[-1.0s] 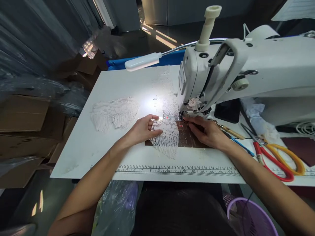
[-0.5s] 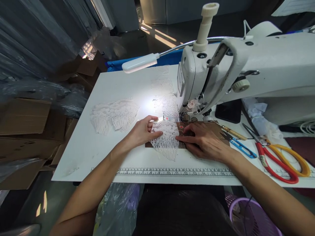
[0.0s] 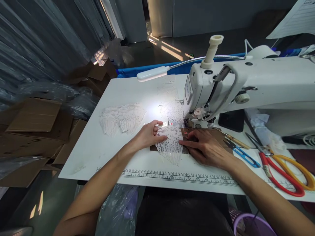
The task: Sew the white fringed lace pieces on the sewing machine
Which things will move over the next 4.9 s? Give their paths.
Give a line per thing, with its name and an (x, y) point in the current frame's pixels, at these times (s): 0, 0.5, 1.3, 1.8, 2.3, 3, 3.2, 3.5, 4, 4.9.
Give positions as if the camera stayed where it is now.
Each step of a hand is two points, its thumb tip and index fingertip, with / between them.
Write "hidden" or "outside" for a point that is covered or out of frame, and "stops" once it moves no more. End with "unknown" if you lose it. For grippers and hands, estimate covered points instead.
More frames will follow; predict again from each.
white fringed lace piece: (170, 142) (173, 143) (178, 139) (180, 138) (180, 139) (180, 131) (180, 132) (176, 128) stops
left hand: (168, 139)/(164, 126) (177, 138)/(179, 137) (181, 135)/(185, 129) (181, 135)/(186, 127) (183, 136)/(185, 127) (183, 129)/(182, 124) (181, 127)/(179, 129) (227, 169)/(232, 171) outside (303, 159)/outside
right hand: (190, 149)/(179, 145) (190, 149)/(179, 143) (191, 144)/(182, 138) (191, 143)/(183, 135) (192, 142)/(182, 135) (190, 136)/(185, 127) (210, 142)/(200, 133) outside outside outside

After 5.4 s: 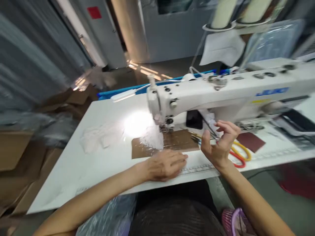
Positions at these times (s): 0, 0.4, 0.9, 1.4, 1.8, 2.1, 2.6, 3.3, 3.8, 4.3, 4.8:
white fringed lace piece: (152, 138) (157, 139) (155, 137) (155, 137) (155, 134) (156, 136) (155, 135) (154, 135) (153, 131) (152, 128) (151, 124)
left hand: (181, 173)/(187, 167) (156, 149)/(157, 147) (156, 147)/(154, 148) (156, 143)/(157, 142) (155, 144)/(156, 144) (156, 145)/(156, 146) (156, 145)/(156, 147) (156, 153)/(157, 151) (155, 155)/(158, 148) (158, 151)/(159, 142) (158, 147)/(159, 137)
right hand: (206, 133)/(215, 124) (168, 137)/(166, 137) (168, 139)/(165, 136) (161, 143)/(160, 142) (166, 149)/(158, 148) (167, 151)/(159, 150) (167, 140)/(160, 135) (168, 142)/(160, 140) (167, 142)/(160, 138) (166, 140)/(160, 135) (166, 139)/(160, 136)

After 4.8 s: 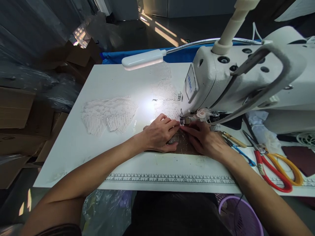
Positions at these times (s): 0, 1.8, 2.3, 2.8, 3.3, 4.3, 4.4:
white fringed lace piece: (172, 111) (172, 104) stops
white fringed lace piece: hidden (111, 119) (114, 126) (165, 143) (170, 178) (171, 140) (172, 142)
left hand: (178, 143)/(180, 130) (137, 122)/(132, 111) (129, 125)/(129, 129) (151, 131)/(150, 129) (175, 161)/(169, 154) (180, 151)/(170, 124) (172, 141)/(167, 126)

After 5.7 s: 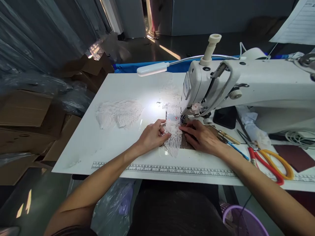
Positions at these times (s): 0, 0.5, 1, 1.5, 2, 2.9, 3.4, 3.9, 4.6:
white fringed lace piece: (173, 138) (172, 136) (172, 137) (172, 139) (174, 138) (175, 134) (176, 133) (176, 129) (171, 125)
left hand: (173, 136)/(167, 123) (173, 135)/(167, 123) (172, 135)/(167, 123) (176, 133)/(176, 131) (179, 136)/(181, 129) (178, 130)/(183, 123) (178, 131)/(182, 123) (180, 126)/(181, 118) (175, 106)/(171, 111)
right hand: (186, 135)/(179, 129) (190, 134)/(184, 125) (188, 142)/(178, 138) (188, 142)/(178, 138) (188, 142)/(178, 138) (188, 138)/(180, 131) (188, 139)/(179, 133) (187, 133)/(181, 126) unknown

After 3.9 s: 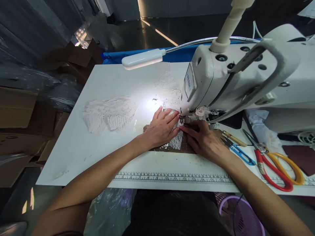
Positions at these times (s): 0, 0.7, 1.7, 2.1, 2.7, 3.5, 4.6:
white fringed lace piece: (175, 131) (169, 127) (178, 130) (176, 131) (175, 128) (176, 125) (175, 124)
crumpled white cloth: (262, 129) (262, 129) (258, 113) (253, 118) stops
left hand: (180, 128)/(180, 118) (173, 105)/(169, 110) (175, 142)/(180, 136) (174, 143)/(177, 138) (178, 140)/(176, 140) (178, 138)/(178, 139) (176, 144)/(179, 145)

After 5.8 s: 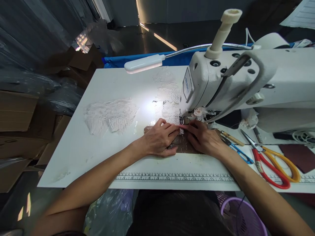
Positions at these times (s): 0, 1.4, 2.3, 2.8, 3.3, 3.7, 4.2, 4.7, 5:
white fringed lace piece: (172, 115) (170, 108) stops
white fringed lace piece: hidden hidden hidden (108, 116) (106, 125) (169, 159) (190, 166) (193, 139) (182, 145)
left hand: (178, 148)/(180, 134) (182, 144)/(180, 123) (160, 123)/(157, 107) (95, 115)/(99, 112) (99, 118)/(105, 117) (188, 198)/(194, 174) (173, 160)/(181, 148) (174, 151)/(179, 142) (177, 161)/(175, 135)
right hand: (189, 134)/(180, 126) (196, 125)/(191, 125) unknown

